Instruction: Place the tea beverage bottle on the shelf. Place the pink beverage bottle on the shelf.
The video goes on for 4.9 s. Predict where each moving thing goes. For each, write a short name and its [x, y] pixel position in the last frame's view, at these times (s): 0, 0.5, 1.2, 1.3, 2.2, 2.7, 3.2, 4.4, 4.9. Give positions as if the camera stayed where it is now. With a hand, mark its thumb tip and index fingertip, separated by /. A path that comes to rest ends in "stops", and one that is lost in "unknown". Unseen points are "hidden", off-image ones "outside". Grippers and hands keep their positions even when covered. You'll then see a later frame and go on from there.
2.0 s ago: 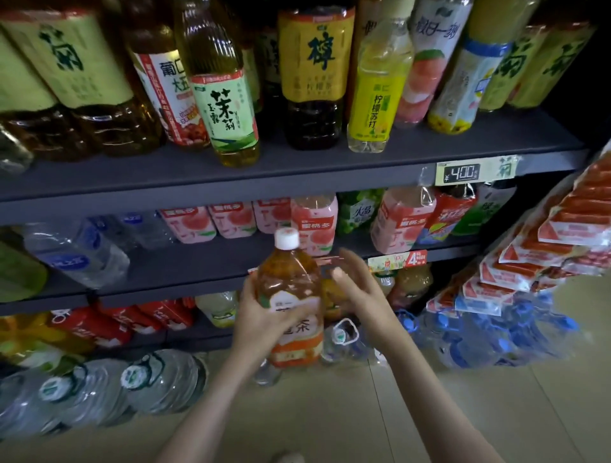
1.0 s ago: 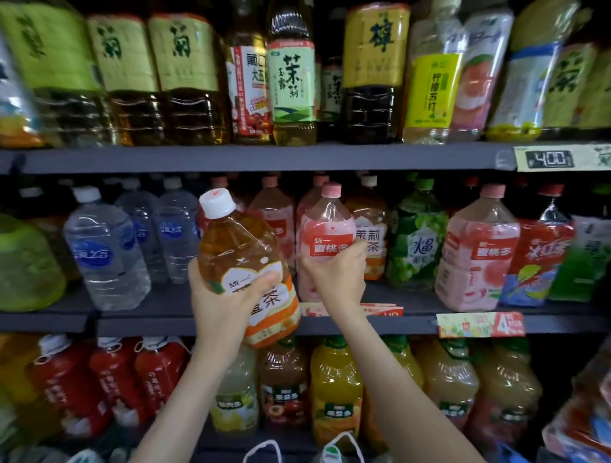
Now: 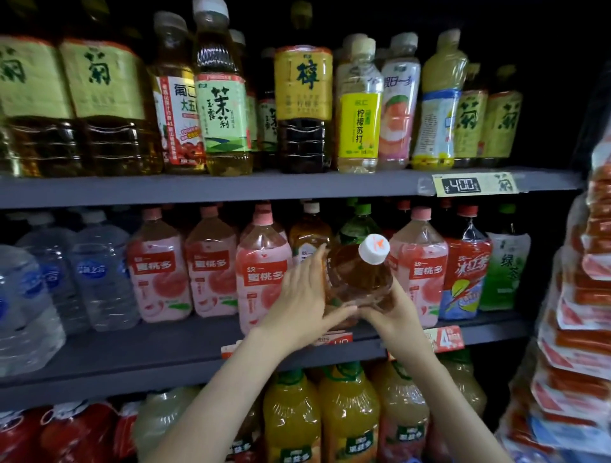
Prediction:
amber jasmine honey tea bottle with white and orange label: [358, 275] [318, 275] [319, 273] [319, 273] [319, 273] [319, 273] [319, 273] hidden hidden
pink peach drink bottle with pink cap: [418, 267] [418, 267] [413, 270] [414, 270] [152, 294] [140, 290] [139, 288] hidden hidden
left hand: [357, 301]/[324, 239] [307, 296]/[286, 255] [338, 302]/[334, 254] [336, 297]/[329, 249] [150, 326]/[123, 283] [128, 309]/[126, 281] [129, 316]/[115, 311] unknown
right hand: [356, 310]/[363, 275] [325, 284]/[334, 258] [392, 257]/[454, 244] [391, 257]/[450, 245] [101, 316]/[185, 263] [155, 316]/[177, 271] [159, 326]/[180, 288] unknown

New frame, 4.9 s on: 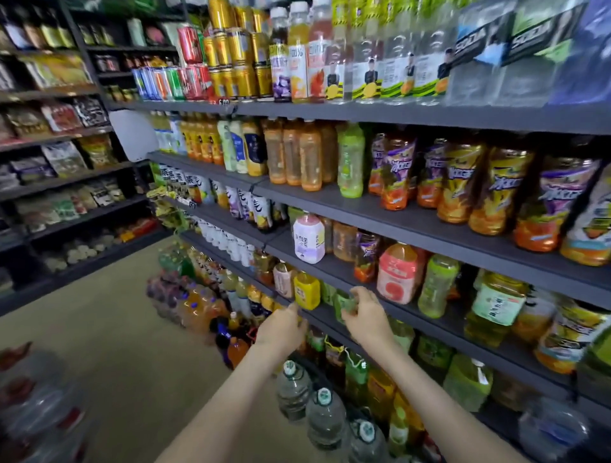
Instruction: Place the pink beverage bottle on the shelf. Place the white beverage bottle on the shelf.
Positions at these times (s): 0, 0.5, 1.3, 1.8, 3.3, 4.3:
pink drink bottle with white label and white cap: [308, 238] [305, 236] [307, 235] [295, 279] [345, 360] [350, 331]
large orange-brown tea bottle with white cap: [365, 324] [365, 324] [365, 324] hidden [370, 323] [318, 318]
left hand: [304, 317]/[300, 307] [254, 254]/[254, 252] [269, 237]/[273, 234] [267, 276]/[272, 275] [359, 328]/[357, 302] [310, 305]/[311, 301]
right hand: [343, 306]/[349, 289] [284, 247]/[313, 245] [290, 228]/[317, 235] [282, 276]/[313, 283] [336, 355]/[371, 366] [347, 321]/[377, 333]

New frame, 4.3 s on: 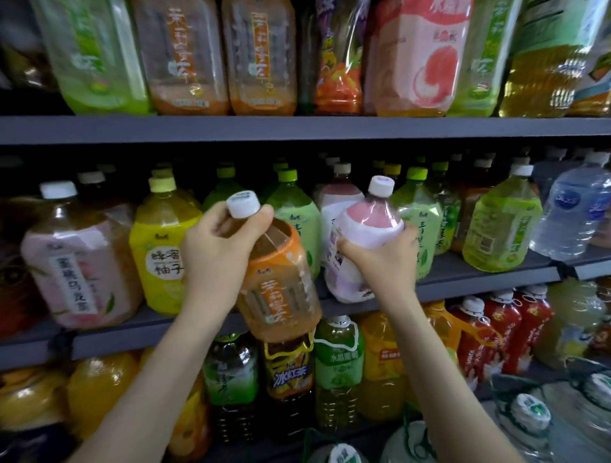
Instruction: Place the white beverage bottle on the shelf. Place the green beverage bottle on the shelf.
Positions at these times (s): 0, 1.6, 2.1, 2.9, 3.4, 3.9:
pink drink bottle with white label and white cap: [363, 243] [353, 213] stops
large orange-brown tea bottle with white cap: [270, 274] hidden hidden [164, 29] stops
iced tea bottle with purple label and cap: [340, 55] [340, 55] [340, 55] [342, 50] [351, 3] outside

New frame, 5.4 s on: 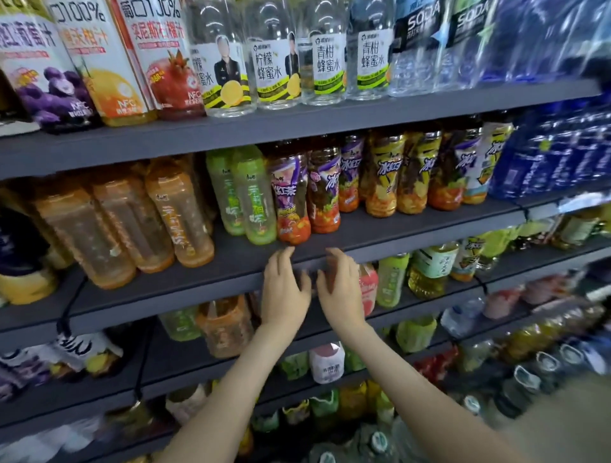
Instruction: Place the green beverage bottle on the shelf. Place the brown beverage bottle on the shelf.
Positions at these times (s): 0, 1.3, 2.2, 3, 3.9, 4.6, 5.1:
slim green tea bottle with white cap: [391, 279] [395, 290] [230, 216] [222, 213] stops
yellow and white iced tea bottle with white cap: [468, 258] [468, 258] [468, 258] [468, 258] [477, 254] [488, 256] [535, 237]
left hand: [302, 268]/[292, 247] [351, 298]/[343, 288] [193, 261]/[178, 237] [259, 287]/[259, 280] [443, 274]/[423, 270] [462, 271]/[442, 253] [494, 227]/[481, 212]
right hand: [321, 272]/[326, 251] [387, 309]/[397, 288] [211, 232]/[243, 215] [269, 270]/[272, 256] [470, 255]/[481, 248] [476, 264]/[491, 256] [513, 252]/[529, 228]

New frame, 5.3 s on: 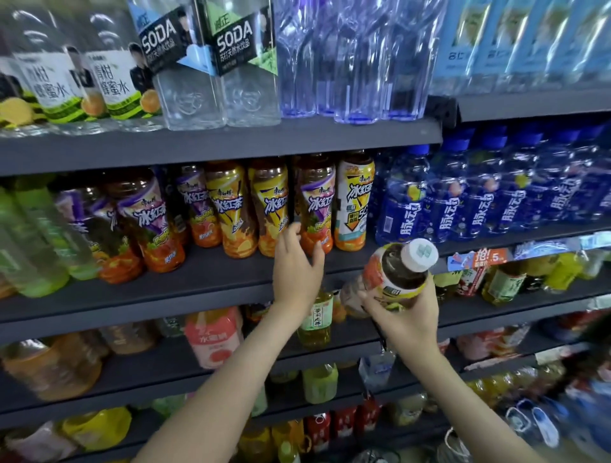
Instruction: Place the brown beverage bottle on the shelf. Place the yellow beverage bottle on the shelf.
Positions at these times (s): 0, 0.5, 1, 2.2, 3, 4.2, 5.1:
yellow and white iced tea bottle with white cap: [390, 277] [375, 227] [330, 213] [309, 204] stops
iced tea bottle with purple label and cap: [316, 203] [318, 197] [262, 221] [189, 212] hidden [194, 215] [194, 215]
left hand: [317, 240]/[299, 222] [328, 215]/[298, 204] [283, 247]/[254, 229] [216, 231]/[164, 211] [391, 284]/[392, 266] outside outside
right hand: [358, 294]/[387, 268] [354, 238]/[381, 220] [315, 224]/[343, 204] [304, 232]/[329, 201] [409, 277]/[405, 262] outside outside

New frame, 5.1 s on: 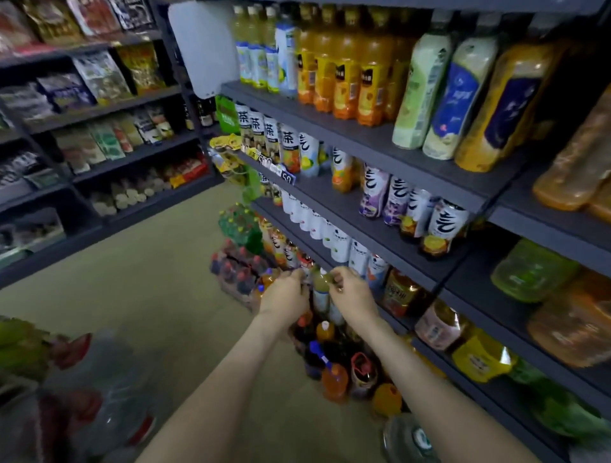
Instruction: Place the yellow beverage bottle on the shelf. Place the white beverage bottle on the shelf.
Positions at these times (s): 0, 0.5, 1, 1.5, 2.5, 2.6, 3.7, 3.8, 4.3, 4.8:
white and orange sparkling drink bottle with black cap: hidden hidden hidden outside outside outside outside outside outside [565, 296]
left hand: [303, 284]/[302, 278] [365, 301]/[372, 291] [482, 452]/[489, 438] outside outside outside unknown
right hand: [331, 282]/[331, 275] [389, 316]/[398, 310] outside outside unknown

